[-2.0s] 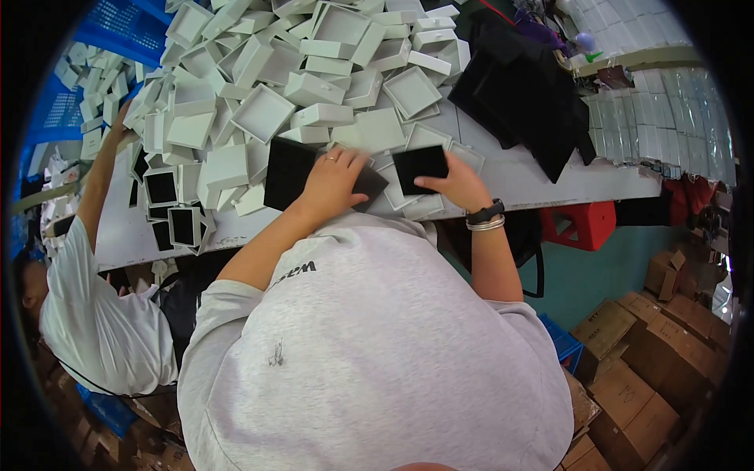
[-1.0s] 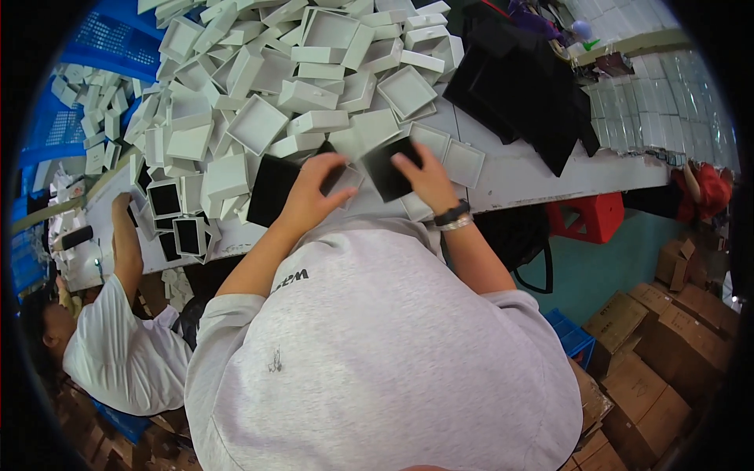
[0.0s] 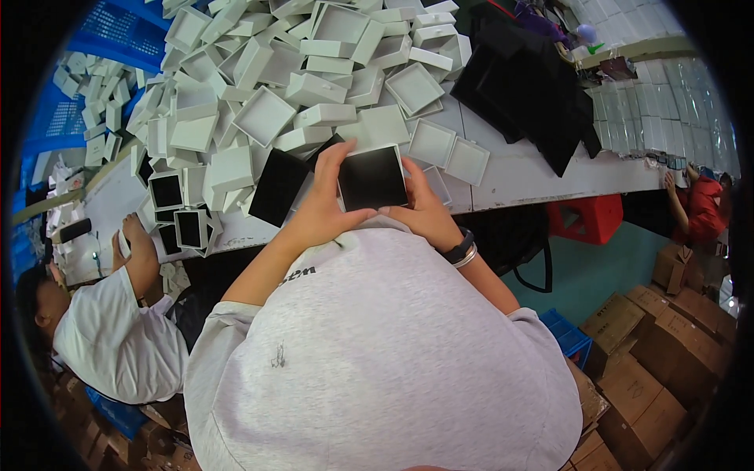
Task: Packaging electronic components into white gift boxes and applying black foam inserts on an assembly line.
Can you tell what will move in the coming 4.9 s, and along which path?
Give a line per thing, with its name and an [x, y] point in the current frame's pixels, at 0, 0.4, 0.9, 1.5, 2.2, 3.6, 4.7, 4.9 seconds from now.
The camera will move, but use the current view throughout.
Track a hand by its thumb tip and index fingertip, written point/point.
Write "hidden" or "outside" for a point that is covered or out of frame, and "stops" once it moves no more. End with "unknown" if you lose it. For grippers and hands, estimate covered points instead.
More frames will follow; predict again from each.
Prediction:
black foam square: [372, 179] [363, 184] [233, 204] [174, 226] [174, 226] [174, 226] hidden hidden
white box tray: [372, 178] [363, 181] [237, 204] [175, 226] [175, 226] [175, 226] hidden hidden
black foam square: [323, 152] [323, 152] [323, 152] [339, 167] [354, 187] [359, 182] [171, 234] [173, 221]
white box tray: hidden hidden hidden [348, 193] [343, 183] [361, 184] [171, 235] [173, 221]
left hand: [369, 212]/[351, 141] [358, 212]/[345, 150] [216, 212]/[210, 206] [267, 205]/[260, 200] [325, 185]/[317, 172] [346, 200]/[338, 158] [156, 247]/[160, 243] [158, 238]/[150, 247]
right hand: [382, 212]/[396, 156] [379, 200]/[384, 169] [354, 206]/[357, 174] [367, 160]/[375, 155] [372, 179]/[376, 180] [378, 190]/[386, 174] [309, 208]/[290, 177] [309, 208]/[277, 186]

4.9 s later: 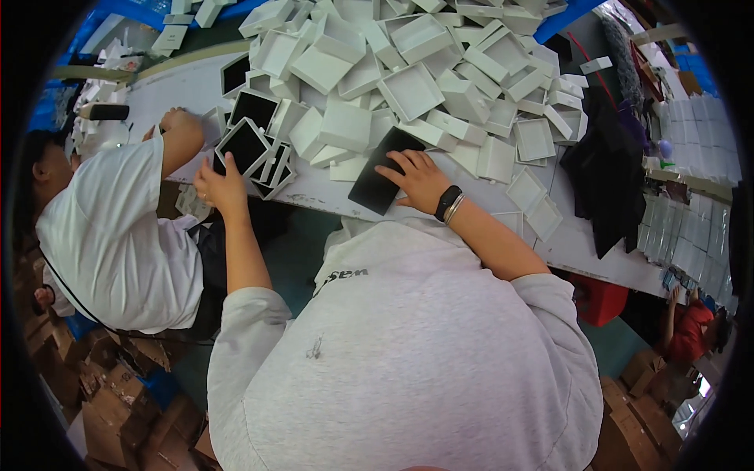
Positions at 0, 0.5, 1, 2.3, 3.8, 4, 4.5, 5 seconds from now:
black foam piece: [384, 171] [395, 172] [387, 206] hidden hidden [412, 197] stops
black foam square: hidden hidden [422, 202] [458, 204] [400, 167] [250, 96] hidden hidden
white box tray: hidden [414, 195] hidden [457, 189] [399, 170] [249, 96] [237, 70] [237, 70]
white box tray: hidden hidden [507, 230] [507, 230] [507, 230] [507, 230] [507, 239] [493, 219]
left hand: [221, 159]/[206, 163] [366, 189]/[356, 180] [380, 197]/[386, 176] [450, 201]/[444, 174] [361, 157]/[365, 156] [229, 113]/[241, 127] [228, 64]/[211, 78] [410, 198]/[420, 178]
right hand: [401, 200]/[384, 166] [426, 173]/[435, 153] [425, 207]/[427, 208] [469, 198]/[471, 179] [472, 172]/[459, 147] [517, 207]/[538, 184] [523, 238]/[528, 226] [497, 224]/[510, 215]

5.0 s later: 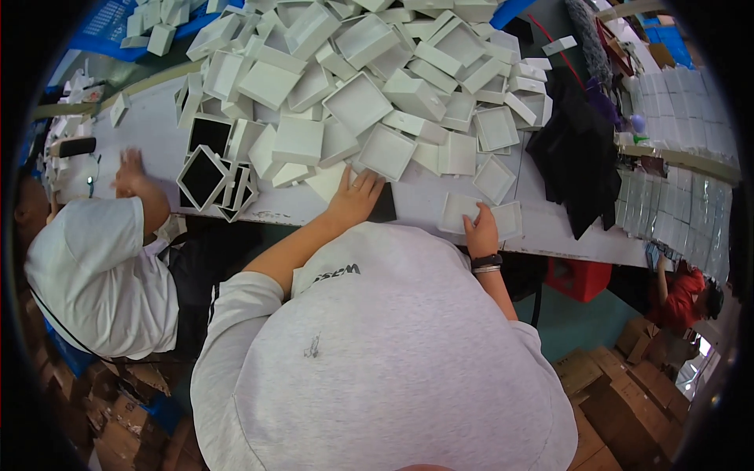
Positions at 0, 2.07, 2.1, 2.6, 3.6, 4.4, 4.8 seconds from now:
black foam piece: [382, 203] [420, 210] [419, 210] [404, 214] [174, 98] hidden hidden
white box tray: [461, 214] [427, 209] [425, 210] [410, 210] [177, 98] hidden hidden
black foam square: hidden hidden hidden hidden hidden [565, 155] [580, 163]
left hand: [374, 203]/[383, 182] [421, 193]/[418, 176] [418, 193]/[414, 177] [398, 195]/[398, 180] [170, 106]/[178, 109] [375, 192]/[365, 155] [413, 192]/[388, 149]
right hand: [466, 219]/[478, 208] [432, 200]/[443, 183] [431, 201]/[441, 184] [428, 203]/[429, 190] [541, 166]/[576, 152] [561, 158]/[564, 158] [570, 160]/[570, 155]

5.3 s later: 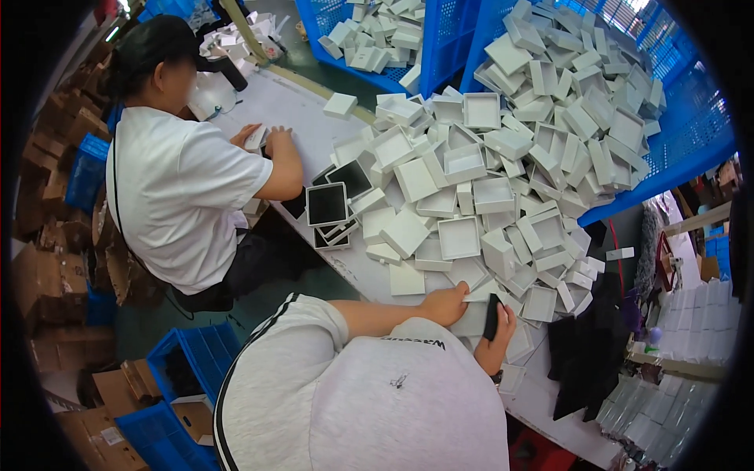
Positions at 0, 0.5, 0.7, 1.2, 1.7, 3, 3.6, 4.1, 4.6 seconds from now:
black foam square: [491, 317] [493, 306] [487, 312] [471, 309] [456, 313] [375, 172] hidden hidden hidden
white box tray: [471, 318] [476, 295] [469, 300] [470, 310] [457, 310] [378, 161] hidden hidden hidden
white box tray: hidden hidden hidden [468, 241] [468, 241] [468, 241] [461, 264] [472, 304] [479, 319]
black foam sheet: hidden hidden hidden [588, 354] hidden [580, 340] [591, 322] [558, 294] [551, 314]
left hand: [461, 304]/[462, 295] [463, 309]/[467, 288] [453, 317]/[471, 288] [457, 321]/[468, 292] [435, 322]/[452, 292] [391, 180]/[382, 158] [445, 247]/[447, 234] [462, 298]/[474, 289] [462, 311]/[484, 305]
right hand: [490, 330]/[504, 305] [471, 324]/[504, 299] [457, 333]/[500, 306] [461, 337]/[498, 310] [462, 325]/[474, 308] [554, 358]/[582, 357] [556, 346]/[567, 344] [458, 332]/[491, 309] [493, 331]/[491, 322]

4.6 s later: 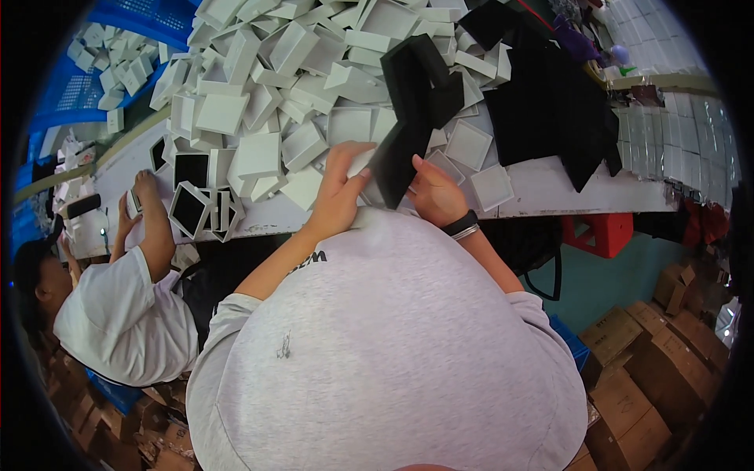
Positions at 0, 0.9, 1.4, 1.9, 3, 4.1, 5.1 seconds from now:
white box tray: [368, 171] [349, 179] [340, 184] [357, 190] hidden hidden hidden
black foam square: [391, 171] [367, 186] [358, 191] [358, 188] hidden hidden hidden
black foam sheet: [415, 100] [521, 143] [389, 122] [441, 110] [451, 85] [475, 151] [425, 183]
white box tray: hidden hidden hidden hidden hidden [307, 182] [359, 176]
left hand: [355, 174]/[371, 148] [349, 179]/[347, 161] [349, 186]/[334, 168] [328, 178]/[332, 168] [237, 147]/[246, 129] [333, 197]/[295, 178] [371, 197]/[336, 162]
right hand: [415, 161]/[410, 151] [473, 151]/[456, 152] [387, 178]/[371, 173] [418, 179]/[391, 166] [471, 151]/[470, 139] [488, 173]/[499, 152] [440, 213]/[447, 194]

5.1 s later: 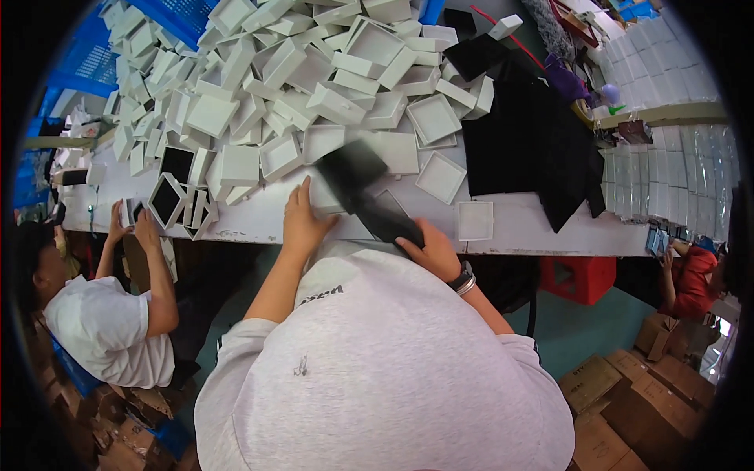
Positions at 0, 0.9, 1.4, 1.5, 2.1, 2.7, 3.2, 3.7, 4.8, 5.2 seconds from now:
black foam sheet: [369, 194] [411, 220] hidden hidden hidden [390, 219] [387, 205] [445, 176] [408, 180] [401, 185]
white box tray: [326, 194] [348, 194] [358, 201] [366, 203] [377, 220] [331, 210] [258, 222] stops
black foam square: hidden [417, 203] [386, 218] [384, 216] [380, 220] [329, 210] [257, 222] stops
white box tray: hidden hidden hidden hidden hidden hidden hidden [375, 203] [365, 182] [364, 206]
left hand: [337, 218]/[308, 179] [330, 194]/[373, 171] [331, 190]/[370, 174] [341, 193]/[374, 178] [373, 223]/[373, 186] [308, 195]/[303, 191] [353, 211]/[348, 176] [367, 205]/[361, 198] [375, 207]/[355, 164] [375, 208]/[373, 191]
right hand: [401, 238]/[411, 221] [425, 219]/[423, 199] [411, 200]/[408, 193] [403, 202]/[407, 192] [402, 202]/[413, 182] [397, 224]/[410, 192] [425, 235]/[423, 214] [452, 198]/[453, 186] [391, 189]/[413, 164] [391, 200]/[399, 170]

